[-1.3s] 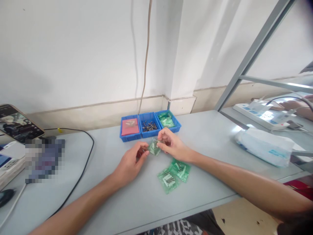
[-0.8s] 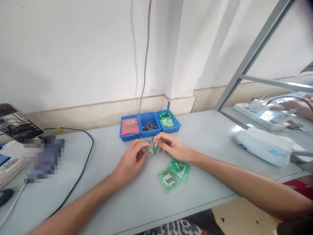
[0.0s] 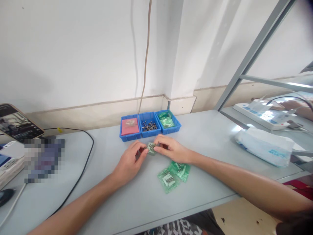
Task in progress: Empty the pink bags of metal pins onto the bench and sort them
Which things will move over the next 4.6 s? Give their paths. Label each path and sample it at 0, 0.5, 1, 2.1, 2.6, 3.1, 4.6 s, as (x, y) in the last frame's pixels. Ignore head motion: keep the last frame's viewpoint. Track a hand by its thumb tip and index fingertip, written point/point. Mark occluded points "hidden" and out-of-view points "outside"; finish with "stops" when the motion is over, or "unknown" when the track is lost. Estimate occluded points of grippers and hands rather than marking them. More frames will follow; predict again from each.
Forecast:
left hand: (147, 150)/(147, 153) (148, 152)/(149, 153) (145, 147)/(145, 150) (145, 147)/(146, 150) (144, 151)/(147, 141) (147, 150)/(143, 157) (149, 151)/(145, 156)
right hand: (154, 149)/(156, 150) (156, 150)/(158, 150) (158, 142)/(155, 145) (155, 146)/(157, 144) (156, 149)/(154, 144) (154, 150)/(156, 151) (153, 152)/(160, 154)

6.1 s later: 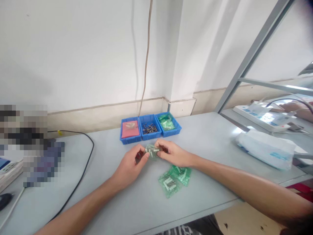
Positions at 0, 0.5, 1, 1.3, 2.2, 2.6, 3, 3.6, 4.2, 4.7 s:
left hand: (148, 153)/(145, 158) (150, 155)/(146, 159) (150, 155)/(147, 160) (150, 155)/(147, 160) (150, 155)/(149, 158) (150, 155)/(150, 157) (147, 149)/(144, 155) (147, 150)/(146, 157) (149, 157)/(150, 146) (146, 152)/(148, 146)
right hand: (158, 154)/(159, 153) (157, 156)/(159, 155) (160, 157)/(161, 156) (160, 157)/(162, 156) (160, 157)/(163, 156) (160, 155)/(160, 155) (161, 151)/(156, 146) (157, 149)/(155, 149) (155, 149)/(156, 149) (160, 151)/(154, 151)

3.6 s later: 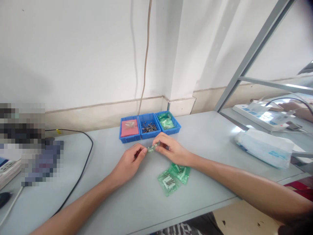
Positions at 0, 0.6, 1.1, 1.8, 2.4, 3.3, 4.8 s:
small green bag of metal pins: (152, 149) (152, 153) (150, 151) (147, 148) (145, 147) (144, 146) (154, 152)
left hand: (146, 149)/(145, 156) (148, 155)/(150, 145) (146, 151)/(148, 145) (144, 151)/(147, 148) (149, 154)/(146, 141) (145, 150)/(145, 143) (151, 152)/(149, 157)
right hand: (156, 148)/(154, 148) (155, 148)/(155, 148) (159, 149)/(153, 150) (159, 150)/(149, 150) (160, 152)/(150, 151) (157, 156)/(148, 153) (157, 145)/(159, 149)

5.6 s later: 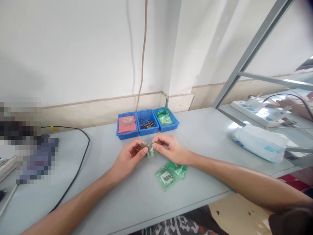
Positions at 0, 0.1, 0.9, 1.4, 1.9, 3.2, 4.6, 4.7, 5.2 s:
small green bag of metal pins: (150, 150) (150, 150) (151, 154) (151, 147) (146, 147) (165, 118) stops
small green bag of metal pins: (166, 178) (166, 178) (166, 178) (166, 178) (166, 178) (166, 178) (150, 149) (149, 149) (148, 146)
left hand: (148, 148)/(147, 150) (148, 148)/(146, 150) (149, 150)/(148, 152) (145, 149)/(148, 143) (148, 151)/(150, 149) (154, 164)/(159, 158) (146, 154)/(148, 147) (146, 154)/(148, 147) (145, 147)/(146, 149)
right hand: (153, 145)/(156, 149) (153, 146)/(155, 149) (151, 149)/(154, 152) (156, 140)/(152, 142) (154, 144)/(152, 144) (172, 118)/(170, 111) (153, 151)/(153, 148) (153, 149)/(154, 148) (149, 146)/(154, 147)

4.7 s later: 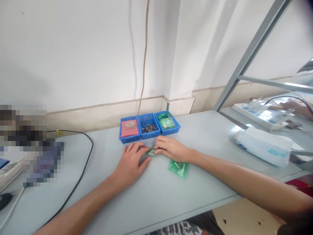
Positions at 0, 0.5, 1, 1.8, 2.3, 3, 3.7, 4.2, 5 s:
small green bag of metal pins: (151, 152) (150, 150) (149, 145) (148, 146) (147, 145) (153, 145) (147, 146) (148, 147) (151, 141)
left hand: (148, 157)/(150, 150) (147, 151)/(148, 152) (144, 146)/(145, 154) (141, 146)/(143, 144) (142, 146)/(141, 155) (144, 153)/(151, 152) (144, 149)/(142, 158) (144, 148)/(144, 154) (144, 152)/(148, 145)
right hand: (155, 152)/(156, 152) (151, 149)/(156, 151) (150, 147)/(157, 150) (152, 144)/(154, 140) (151, 150)/(155, 152) (155, 142)/(157, 139) (156, 145)/(151, 149) (155, 146)/(153, 146) (156, 141)/(159, 146)

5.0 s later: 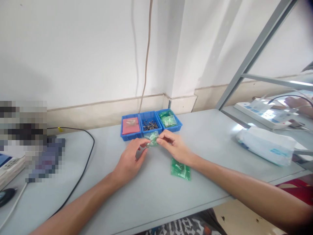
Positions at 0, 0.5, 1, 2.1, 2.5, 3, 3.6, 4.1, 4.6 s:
small green bag of metal pins: (153, 139) (150, 142) (150, 144) (148, 146) (148, 145) (149, 145) (148, 144) (149, 145) (152, 147)
left hand: (146, 150)/(150, 143) (146, 147)/(148, 148) (146, 147)/(143, 154) (144, 146)/(147, 140) (140, 146)/(148, 138) (145, 146)/(146, 147) (145, 147)/(144, 134) (145, 146)/(146, 151) (146, 147)/(144, 155)
right hand: (158, 139)/(160, 144) (156, 142)/(158, 149) (157, 143)/(157, 141) (157, 146)/(155, 147) (157, 146)/(154, 144) (155, 147)/(155, 146) (156, 143)/(155, 143) (154, 146)/(155, 147) (158, 142)/(155, 144)

